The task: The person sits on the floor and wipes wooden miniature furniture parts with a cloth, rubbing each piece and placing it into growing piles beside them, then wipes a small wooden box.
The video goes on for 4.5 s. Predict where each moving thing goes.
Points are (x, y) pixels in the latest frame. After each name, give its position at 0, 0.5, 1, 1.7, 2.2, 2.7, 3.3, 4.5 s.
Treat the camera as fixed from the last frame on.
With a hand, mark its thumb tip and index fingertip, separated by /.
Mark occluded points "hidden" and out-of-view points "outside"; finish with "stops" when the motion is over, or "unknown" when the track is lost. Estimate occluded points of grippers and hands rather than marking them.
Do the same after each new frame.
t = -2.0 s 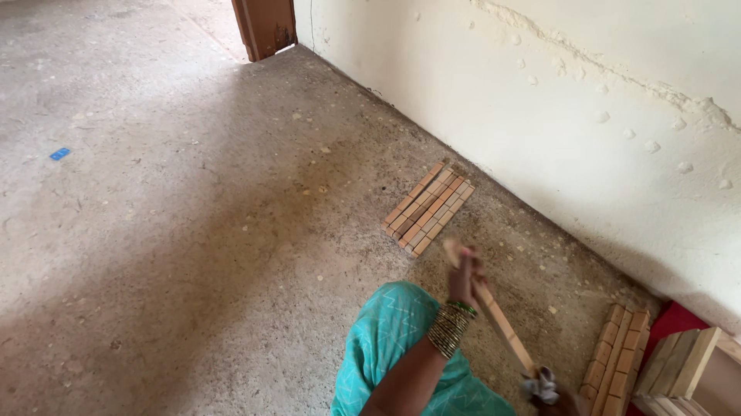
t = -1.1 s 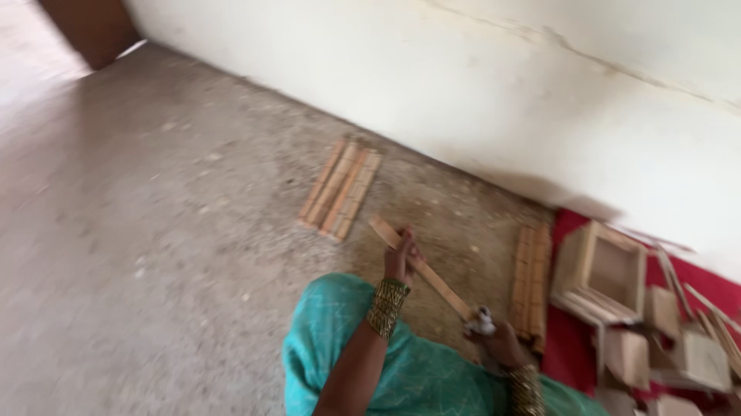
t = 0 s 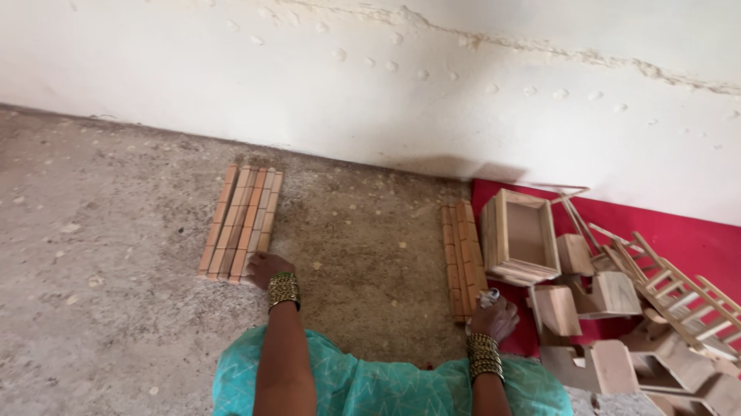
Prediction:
white wiping cloth: (487, 300) (484, 298) (475, 297) (446, 304) (414, 307) (359, 307) hidden (448, 300)
pale grooved wooden stick: (269, 223) (280, 219) (284, 221) (376, 246) (371, 305) (354, 288) hidden (427, 239)
left hand: (281, 257)/(247, 248) (281, 261)/(266, 266) (292, 258)/(256, 256) (337, 270)/(323, 255) (342, 256)/(342, 255) (331, 264)/(337, 227) (382, 278)/(388, 245) (298, 239)/(291, 233)
right hand: (480, 289)/(499, 291) (477, 288)/(494, 289) (480, 294)/(486, 282) (433, 287)/(449, 280) (452, 282)/(425, 280) (344, 302)/(357, 281) (350, 272)/(362, 250) (439, 297)/(453, 278)

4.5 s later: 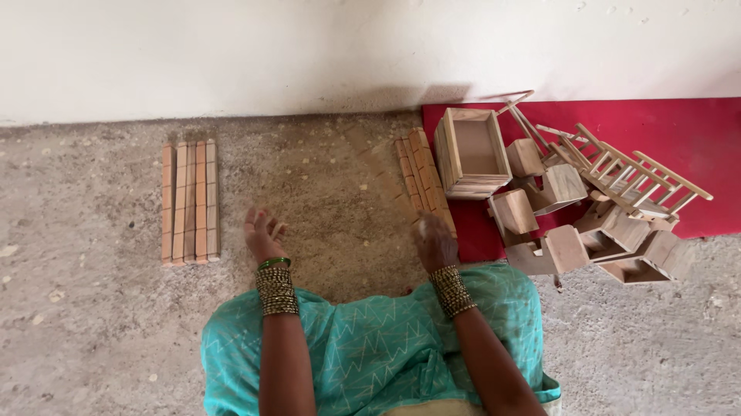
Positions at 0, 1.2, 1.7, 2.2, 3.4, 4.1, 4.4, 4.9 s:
white wiping cloth: (419, 229) (424, 222) (424, 224) (405, 235) (367, 235) (474, 229) (497, 232) (497, 225)
pale grooved wooden stick: (384, 176) (415, 178) (418, 189) stops
greyish grooved wooden stick: (213, 200) (213, 200) (224, 190) (247, 180) (327, 233) (391, 231) (425, 241) (422, 243)
left hand: (259, 206)/(251, 202) (240, 235)/(203, 237) (244, 231)/(218, 232) (216, 194)/(210, 191) (314, 213)/(314, 211) (316, 209)/(325, 213) (373, 233)/(358, 257) (387, 260)/(375, 255)
right hand: (410, 228)/(420, 208) (423, 223)/(421, 207) (416, 224)/(416, 211) (401, 223)/(404, 218) (358, 237)/(362, 224) (477, 201)/(466, 205) (538, 212)/(517, 214) (538, 217)/(521, 207)

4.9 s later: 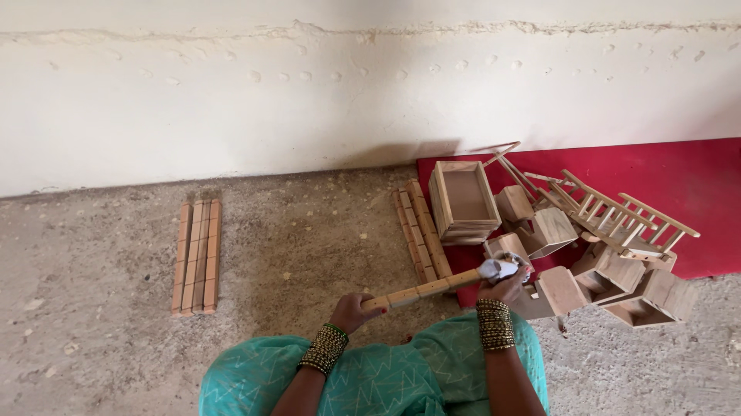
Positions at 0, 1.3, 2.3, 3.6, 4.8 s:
white wiping cloth: (498, 269) (444, 262) (459, 254) (449, 261) (442, 261)
greyish grooved wooden stick: (424, 290) (420, 217) (426, 229) stops
reddish grooved wooden stick: (181, 259) (181, 259) (181, 259) (242, 252) (243, 249)
orange grooved wooden stick: (212, 255) (212, 255) (212, 255) (261, 251) (261, 263)
brown grooved wooden stick: (201, 257) (201, 257) (201, 257) (252, 251) (252, 264)
tan grooved wooden stick: (192, 258) (192, 258) (192, 258) (242, 252) (238, 264)
left hand: (390, 308)/(379, 303) (409, 323)/(410, 310) (213, 274)/(182, 276) (265, 302)/(232, 300) (247, 290)/(230, 297)
right hand: (537, 261)/(521, 251) (434, 262)/(448, 255) (453, 256)/(473, 253) (446, 262)/(459, 255) (437, 261)/(453, 248)

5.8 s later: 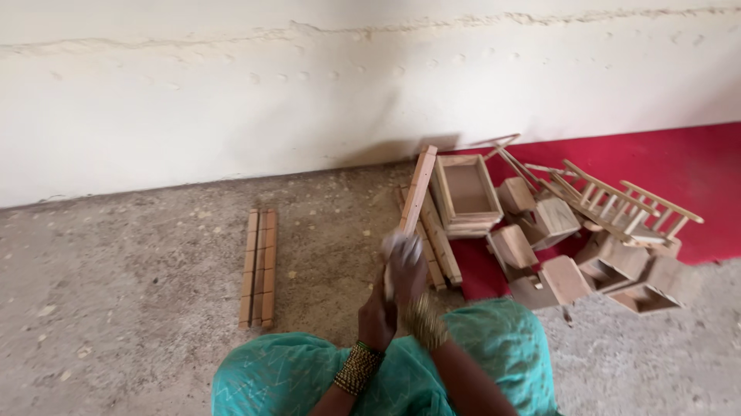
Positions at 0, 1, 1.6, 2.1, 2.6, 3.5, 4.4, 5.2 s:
white wiping cloth: (398, 246) (360, 290) (427, 262) (424, 264) (413, 277) (410, 276) (391, 280) (477, 182)
reddish grooved wooden stick: (413, 206) (300, 238) (414, 218) (407, 221) (411, 231) stops
orange grooved wooden stick: (269, 267) (269, 267) (269, 267) (269, 267) (278, 253) (444, 232) (407, 219) (439, 248)
left hand: (392, 299)/(378, 271) (313, 273)/(323, 266) (329, 265)/(320, 266) (303, 285)/(267, 286) (293, 292)/(270, 296) (411, 301)/(401, 278) (405, 296)/(399, 293) (419, 293)/(415, 282)
right hand: (403, 244)/(405, 232) (350, 289)/(357, 281) (434, 256)/(434, 244) (431, 263)/(425, 246) (413, 273)/(411, 248) (398, 264)/(399, 264) (385, 280)/(387, 275) (496, 166)/(478, 162)

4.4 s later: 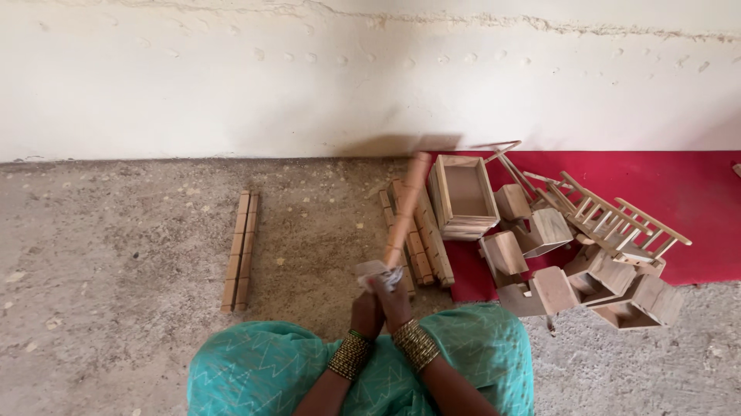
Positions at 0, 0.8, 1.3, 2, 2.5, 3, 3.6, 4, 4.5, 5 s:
white wiping cloth: (380, 275) (476, 185) (352, 278) (420, 261) (420, 257) (412, 259) (399, 260) (394, 264) (476, 199) (360, 275)
orange grooved wooden stick: (404, 216) (431, 249) (311, 226) (408, 218) (405, 215) (407, 226) stops
brown grooved wooden stick: (247, 252) (247, 252) (247, 252) (247, 252) (247, 252) (260, 238) (287, 217) (431, 228) (428, 255) (350, 212)
left hand: (392, 292)/(386, 289) (407, 291)/(404, 279) (340, 267)/(364, 264) (341, 260)/(323, 255) (270, 273)/(238, 271) (267, 272)/(242, 272) (294, 241)/(277, 254) (393, 290)/(379, 270) (383, 279)/(397, 283) (330, 270)/(343, 257)
right hand: (374, 275)/(376, 270) (497, 170)/(479, 165) (335, 284)/(347, 268) (422, 260)/(427, 241) (418, 257)/(420, 247) (416, 265)/(411, 246) (396, 252)/(407, 239) (390, 256)/(388, 256) (495, 182)/(476, 183) (352, 271)/(363, 267)

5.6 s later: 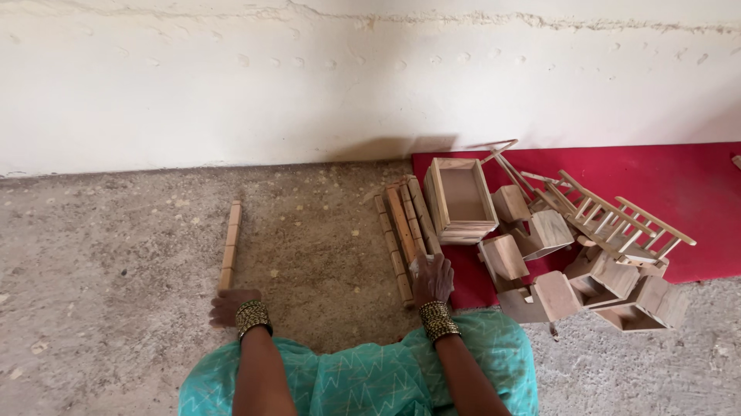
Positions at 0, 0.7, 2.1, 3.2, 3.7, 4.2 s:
white wiping cloth: (419, 265) (421, 261) (423, 261) (430, 268) (396, 281) (397, 278)
tan grooved wooden stick: (229, 254) (267, 231) (426, 256) (336, 247) (316, 279) (338, 283)
left hand: (253, 289)/(222, 297) (288, 257)/(279, 275) (387, 292)/(397, 289) (335, 275)/(317, 277) (331, 269)/(330, 268) (355, 276)/(353, 273)
right hand: (425, 268)/(422, 249) (424, 263)/(422, 248) (411, 260)/(413, 257) (433, 272)/(436, 262) (410, 279)/(416, 261) (401, 286)/(417, 266)

